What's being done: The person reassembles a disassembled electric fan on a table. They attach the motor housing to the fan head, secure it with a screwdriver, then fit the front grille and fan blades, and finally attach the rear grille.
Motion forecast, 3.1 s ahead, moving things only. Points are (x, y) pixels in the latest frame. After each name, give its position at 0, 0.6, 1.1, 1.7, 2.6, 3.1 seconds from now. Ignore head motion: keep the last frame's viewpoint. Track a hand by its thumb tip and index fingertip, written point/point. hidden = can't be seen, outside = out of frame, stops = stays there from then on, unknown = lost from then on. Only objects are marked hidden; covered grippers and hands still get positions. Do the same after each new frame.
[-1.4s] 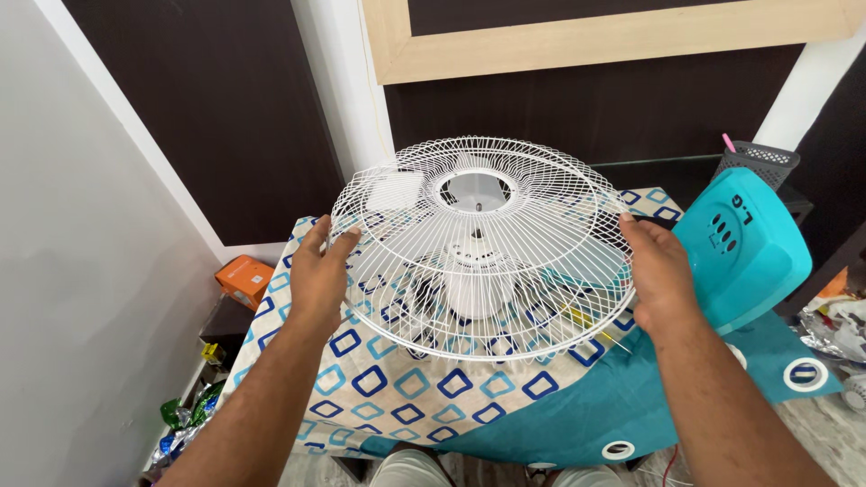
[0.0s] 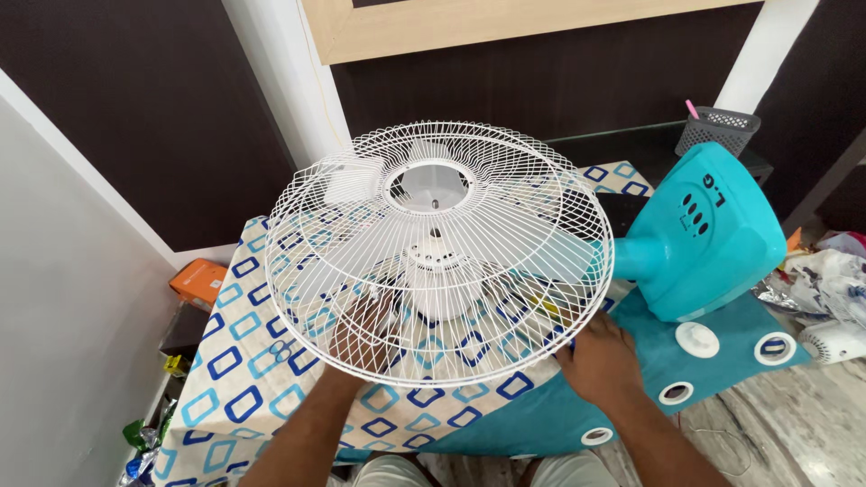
left hand: (399, 330)/(389, 294) (369, 310)/(359, 288) (223, 253)/(227, 254) (230, 175)/(252, 177) (317, 171)/(294, 158) (291, 201)/(269, 218)
right hand: (558, 345)/(570, 309) (589, 320)/(593, 296) (652, 237)/(661, 230) (588, 192)/(588, 185) (586, 181)/(605, 173) (598, 154)/(602, 177)

